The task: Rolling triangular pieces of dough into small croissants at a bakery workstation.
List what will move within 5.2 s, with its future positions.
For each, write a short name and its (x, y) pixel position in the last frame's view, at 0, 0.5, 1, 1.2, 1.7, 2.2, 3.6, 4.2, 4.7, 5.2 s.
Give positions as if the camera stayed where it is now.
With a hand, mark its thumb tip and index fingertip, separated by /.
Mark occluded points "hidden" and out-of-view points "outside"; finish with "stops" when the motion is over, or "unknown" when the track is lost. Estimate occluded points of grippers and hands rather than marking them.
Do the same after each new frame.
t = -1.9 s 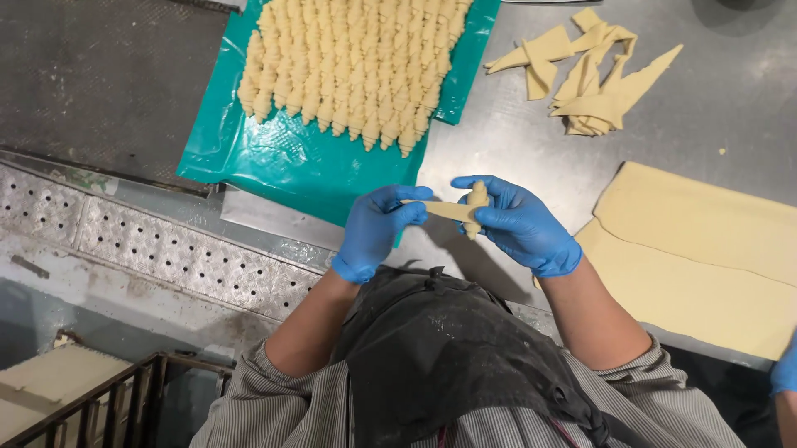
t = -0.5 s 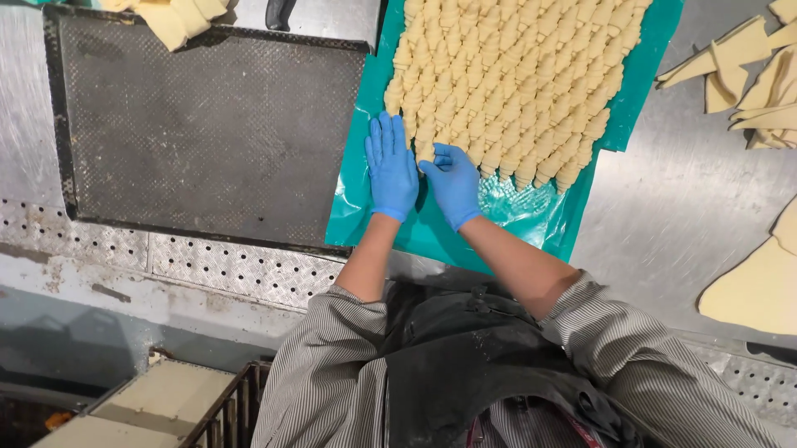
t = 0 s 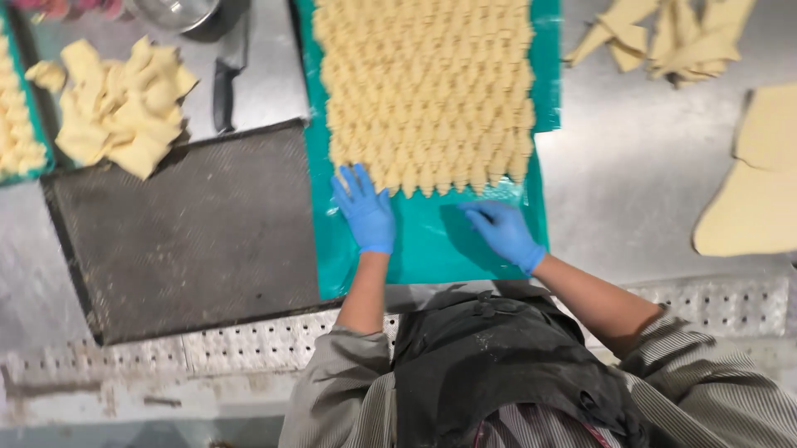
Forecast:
dough triangle rolled into a croissant: (628, 44) (665, 40) (642, 64) (642, 130) (637, 210) (629, 211) (606, 182) (602, 181) (671, 219) (691, 231)
left hand: (388, 190)/(358, 164) (425, 198)/(388, 181) (518, 206)/(487, 185) (567, 179)/(550, 162) (599, 213)/(589, 200) (578, 222)/(567, 200) (572, 240)/(575, 207) (570, 231)/(556, 202) (594, 231)/(588, 223) (606, 240)/(606, 222)
right hand: (468, 214)/(461, 206) (641, 70)/(651, 50) (657, 44)/(650, 46) (639, 103)/(614, 108) (620, 178)/(591, 191) (596, 199)/(583, 198) (581, 242)/(587, 209) (577, 207)/(567, 189) (649, 207)/(619, 193) (646, 226)/(613, 207)

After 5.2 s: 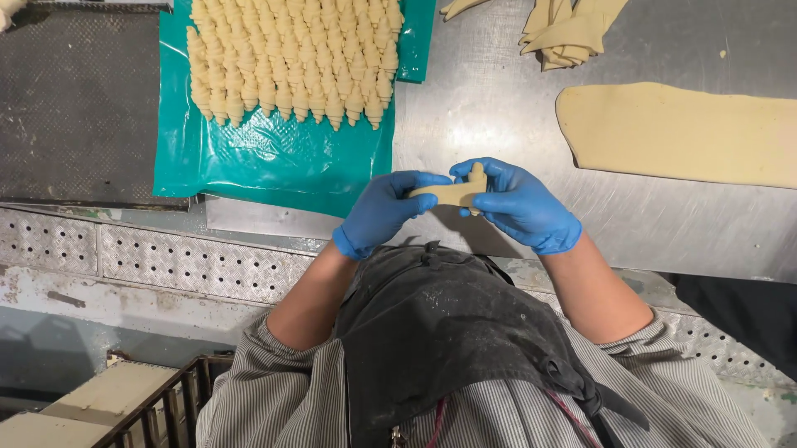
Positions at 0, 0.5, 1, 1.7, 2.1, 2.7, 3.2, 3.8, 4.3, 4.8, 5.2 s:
dough triangle rolled into a croissant: (466, 192) (457, 189) (425, 186) (336, 147) (323, 130) (285, 122) (252, 114) stops
dough triangle rolled into a croissant: (580, 30) (580, 30) (580, 30) (580, 30) (580, 30) (580, 30) (638, 25) (616, 24) (619, 16) (448, 95) (435, 124)
left hand: (433, 203)/(444, 185) (400, 193)/(410, 178) (369, 185)/(379, 174) (263, 122)/(241, 97) (288, 126)/(251, 84) (314, 127)/(265, 85) (356, 128)/(313, 106) (370, 132)/(336, 105) (408, 124)/(383, 92) (449, 121)/(449, 97) (413, 139)/(420, 135)
right hand: (477, 195)/(460, 173) (460, 191)/(442, 167) (406, 193)/(393, 168) (294, 144)/(296, 124) (287, 136)/(291, 125) (469, 153)/(470, 145) (633, 43)/(648, 27) (623, 41)/(631, 41) (618, 28)/(617, 28) (467, 120)/(460, 107) (465, 112)/(458, 112)

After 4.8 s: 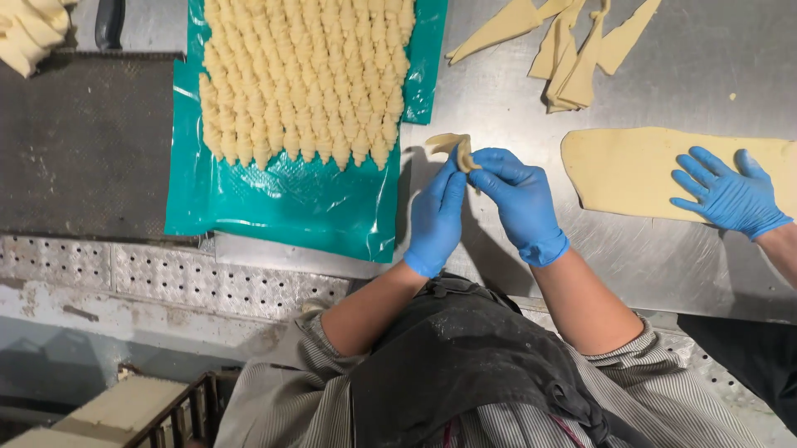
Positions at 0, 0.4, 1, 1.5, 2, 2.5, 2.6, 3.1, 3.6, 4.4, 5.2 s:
dough triangle rolled into a croissant: (458, 151) (446, 173) (405, 181) (452, 203) (452, 193) (452, 197) (453, 200) (450, 187) (443, 191) (420, 212) (369, 242)
left hand: (459, 174)/(459, 148) (422, 185)/(429, 180) (422, 193)/(425, 180) (446, 247)/(449, 237) (457, 275)/(469, 233) (440, 241)/(443, 220) (441, 240)/(443, 225) (436, 245)/(443, 215) (432, 223)/(430, 188) (407, 223)/(412, 203) (334, 252)/(344, 239)
right hand: (478, 174)/(470, 161) (475, 161)/(468, 160) (471, 167)/(446, 187) (445, 195)/(441, 189) (452, 135)/(450, 134) (452, 236)/(453, 216) (452, 245)/(454, 224) (441, 248)/(452, 215) (439, 233)/(447, 200) (433, 204)/(420, 190) (378, 242)/(362, 216)

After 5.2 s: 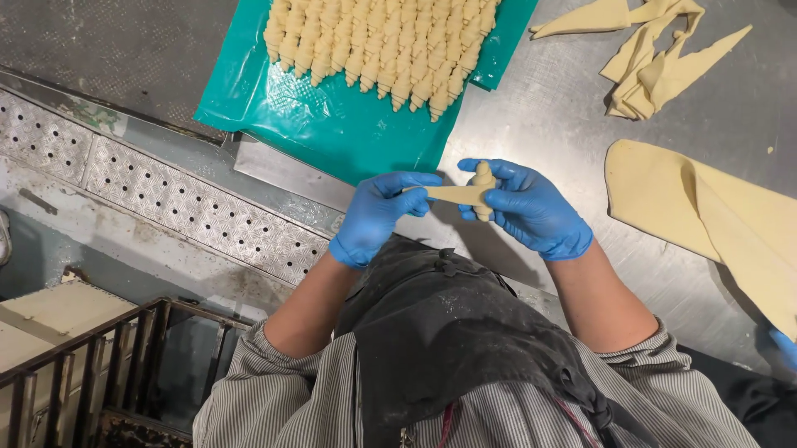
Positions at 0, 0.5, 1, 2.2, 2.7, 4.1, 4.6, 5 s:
dough triangle rolled into a croissant: (476, 193) (464, 189) (420, 164) hidden hidden hidden hidden hidden
dough triangle rolled into a croissant: (590, 17) (590, 17) (590, 17) (671, 39) (640, 27) (655, 181) (685, 196) (613, 179)
flat dough triangle: hidden hidden hidden hidden hidden (572, 167) (566, 71) (546, 56)
flat dough triangle: hidden hidden hidden hidden hidden (572, 167) (566, 71) (546, 56)
left hand: (427, 196)/(437, 186) (428, 185)/(440, 173) (408, 160)/(413, 151) (408, 115)/(368, 65) (431, 124)/(402, 85) (589, 171)/(588, 153) (561, 49)/(568, 55) (560, 169)/(564, 178)
right hand: (487, 195)/(466, 166) (469, 196)/(455, 169) (432, 169)/(423, 148) (688, 51)/(708, 35) (651, 21)/(670, 16) (623, 193)/(613, 188) (665, 215)/(663, 205) (583, 207)/(592, 188)

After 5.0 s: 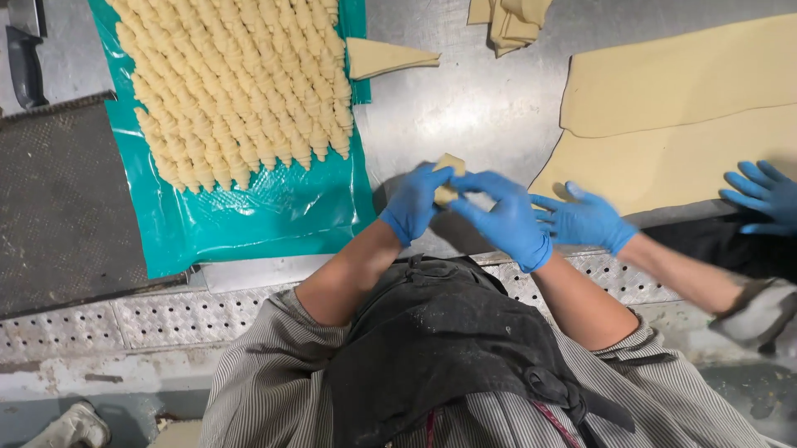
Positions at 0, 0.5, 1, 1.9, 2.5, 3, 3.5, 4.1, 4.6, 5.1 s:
dough triangle rolled into a croissant: (447, 178) (440, 163) (417, 183) (423, 180) (420, 177) (409, 171) (381, 210) (324, 244) (294, 244) (278, 239)
left hand: (440, 164)/(457, 164) (412, 194)/(423, 205) (444, 251)/(449, 212) (428, 223)/(428, 218) (424, 240)/(423, 207) (394, 223)/(381, 192) (359, 225)/(348, 205) (287, 267)/(291, 251) (247, 267)/(256, 249) (226, 253)/(236, 239)
right hand: (454, 202)/(455, 180) (439, 162)/(433, 152) (411, 159)/(405, 155) (437, 222)/(428, 212) (432, 243)/(428, 211) (412, 224)/(401, 193) (388, 196)/(375, 188) (312, 252)/(296, 232) (274, 264)/(259, 242) (255, 254)/(246, 224)

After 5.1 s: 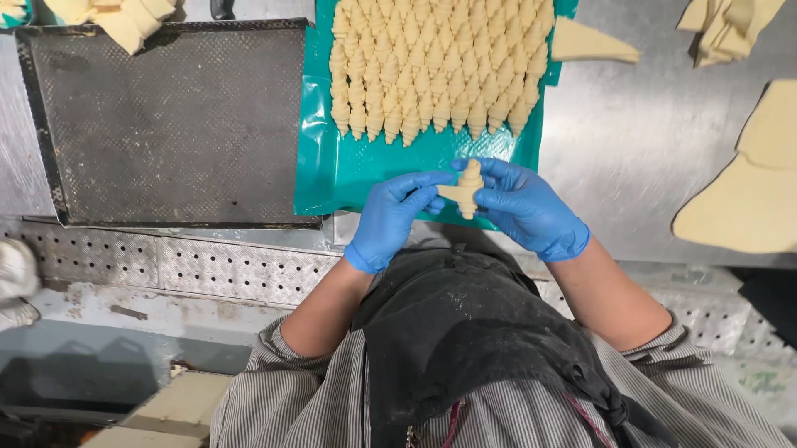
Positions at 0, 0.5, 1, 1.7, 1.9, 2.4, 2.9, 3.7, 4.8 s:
dough triangle rolled into a croissant: (466, 189) (457, 144) (449, 125) (422, 127) stops
flat dough triangle: (588, 42) (588, 42) (588, 42) (594, 30) (577, 38) (542, 122) (559, 134) (718, 115) (574, 178)
flat dough triangle: (588, 42) (588, 42) (588, 42) (586, 33) (566, 43) (517, 129) (517, 137) (596, 30) (596, 30)
left hand: (435, 189)/(446, 177) (430, 131)/(401, 95) (446, 126)/(407, 84) (487, 143)/(448, 114) (500, 128)/(475, 99) (514, 147)/(512, 125) (521, 146)/(518, 126) (624, 81)/(637, 124) (556, 219)/(566, 204)
right hand: (480, 194)/(460, 165) (465, 145)/(467, 131) (458, 135)/(467, 120) (583, 45)/(599, 26) (575, 64)/(587, 50) (531, 146)/(544, 123) (564, 139)/(560, 123) (688, 139)/(697, 123) (565, 172)/(555, 166)

